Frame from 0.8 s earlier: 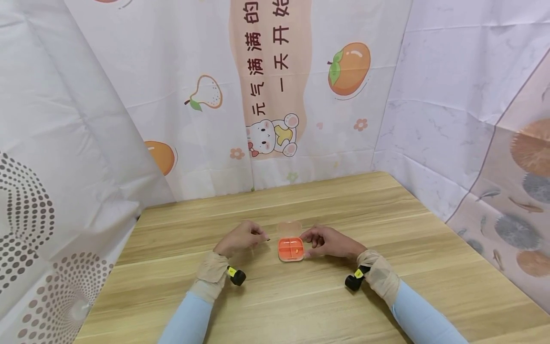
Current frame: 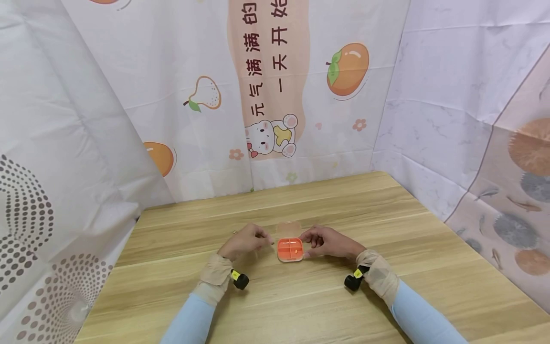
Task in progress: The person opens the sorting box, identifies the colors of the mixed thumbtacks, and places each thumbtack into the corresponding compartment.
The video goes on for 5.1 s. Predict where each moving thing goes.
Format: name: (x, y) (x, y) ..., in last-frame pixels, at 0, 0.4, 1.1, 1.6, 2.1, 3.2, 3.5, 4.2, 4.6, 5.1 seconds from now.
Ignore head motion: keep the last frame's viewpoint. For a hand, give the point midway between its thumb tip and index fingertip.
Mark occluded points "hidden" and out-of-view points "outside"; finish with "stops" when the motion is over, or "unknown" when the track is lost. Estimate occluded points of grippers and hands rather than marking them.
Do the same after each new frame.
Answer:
silver thumbtack: (272, 243) (275, 245) (279, 248) (281, 250) (282, 252) stops
left hand: (275, 244) (278, 245) (283, 249) (285, 251) (286, 253) (283, 249) (281, 246) (271, 241) (263, 236) (246, 229)

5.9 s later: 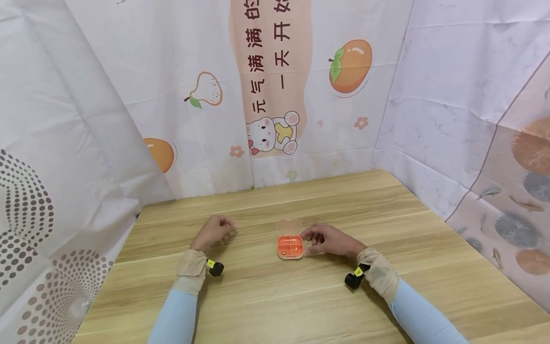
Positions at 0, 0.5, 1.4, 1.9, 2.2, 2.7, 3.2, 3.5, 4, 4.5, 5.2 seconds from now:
dark metallic thumbtack: hidden hidden (234, 231) (233, 231) (233, 231) (234, 220) (238, 222) (243, 225) (247, 227) (252, 229) (261, 229)
left hand: (239, 228) (241, 230) (237, 232) (236, 233) (236, 232) (237, 224) (242, 226) (246, 228) (249, 229) (256, 232) (263, 232)

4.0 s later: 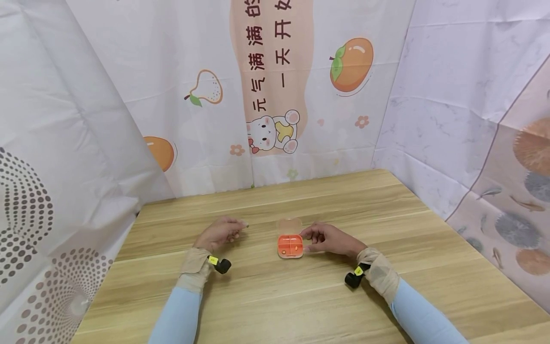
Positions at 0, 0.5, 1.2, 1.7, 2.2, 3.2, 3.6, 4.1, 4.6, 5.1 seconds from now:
dark metallic thumbtack: (247, 226) (253, 228) (261, 229) (269, 229) (275, 232) (284, 234) (289, 236) (291, 238) stops
left hand: (250, 228) (256, 231) (263, 231) (270, 231) (278, 233) (288, 234) (293, 237) (296, 238) stops

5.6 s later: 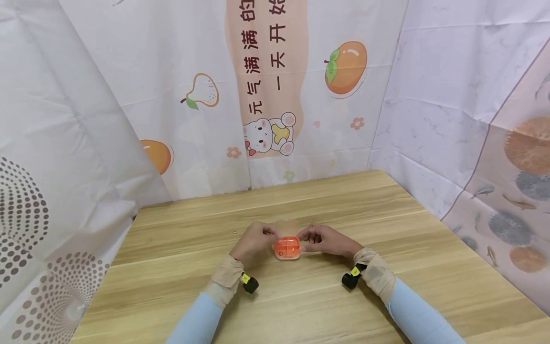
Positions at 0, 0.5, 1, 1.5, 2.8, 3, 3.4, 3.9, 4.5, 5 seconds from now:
gold thumbtack: (235, 231) (235, 231) (235, 231) (235, 231) (235, 231) (235, 231) (232, 218) (230, 214) (241, 222) (246, 228)
left hand: (284, 239) (255, 223) (236, 222) (235, 229) (237, 233) (237, 233) (237, 224) (233, 219) (244, 226) (249, 231)

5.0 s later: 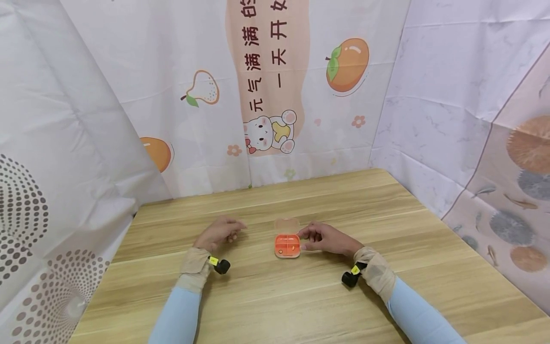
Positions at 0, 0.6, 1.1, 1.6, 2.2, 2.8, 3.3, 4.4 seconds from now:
gold thumbtack: (247, 226) (252, 229) (258, 232) (264, 234) (270, 236) (273, 237) (276, 238) (281, 241)
left hand: (249, 230) (255, 232) (260, 235) (266, 237) (274, 237) (277, 240) (280, 240) (284, 242)

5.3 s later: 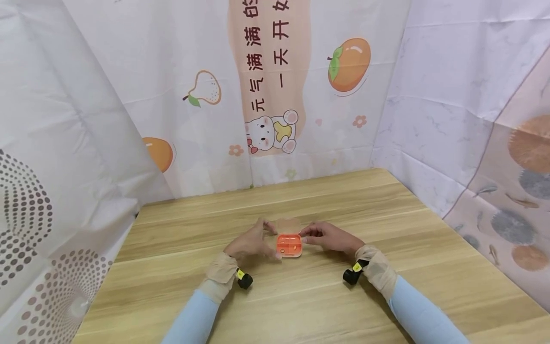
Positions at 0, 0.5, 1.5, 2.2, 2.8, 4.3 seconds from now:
right hand: (307, 238) (301, 221) (299, 220) (301, 226) (301, 230) (300, 243)

